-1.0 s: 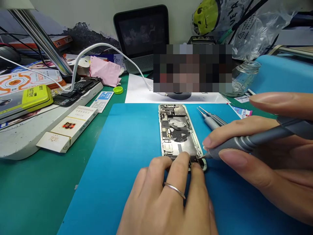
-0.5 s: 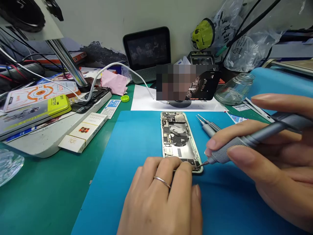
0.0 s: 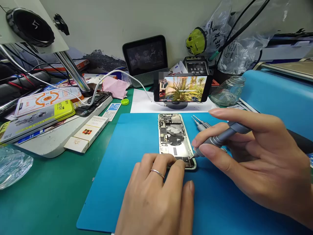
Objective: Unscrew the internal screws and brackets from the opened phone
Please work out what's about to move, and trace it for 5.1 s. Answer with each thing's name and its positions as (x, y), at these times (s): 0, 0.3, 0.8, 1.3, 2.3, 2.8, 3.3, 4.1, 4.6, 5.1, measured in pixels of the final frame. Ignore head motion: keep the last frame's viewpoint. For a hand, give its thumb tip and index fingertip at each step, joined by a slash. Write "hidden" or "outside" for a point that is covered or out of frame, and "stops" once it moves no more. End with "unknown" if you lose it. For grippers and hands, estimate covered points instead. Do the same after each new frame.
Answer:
right hand: (197, 140)/(205, 104) (195, 144)/(200, 108) (203, 143)/(202, 111) (194, 141)/(204, 105) (176, 156)/(187, 106) (181, 151)/(191, 104) (197, 140)/(204, 109) (197, 142)/(201, 114) (198, 139)/(208, 106) (186, 149)/(198, 103)

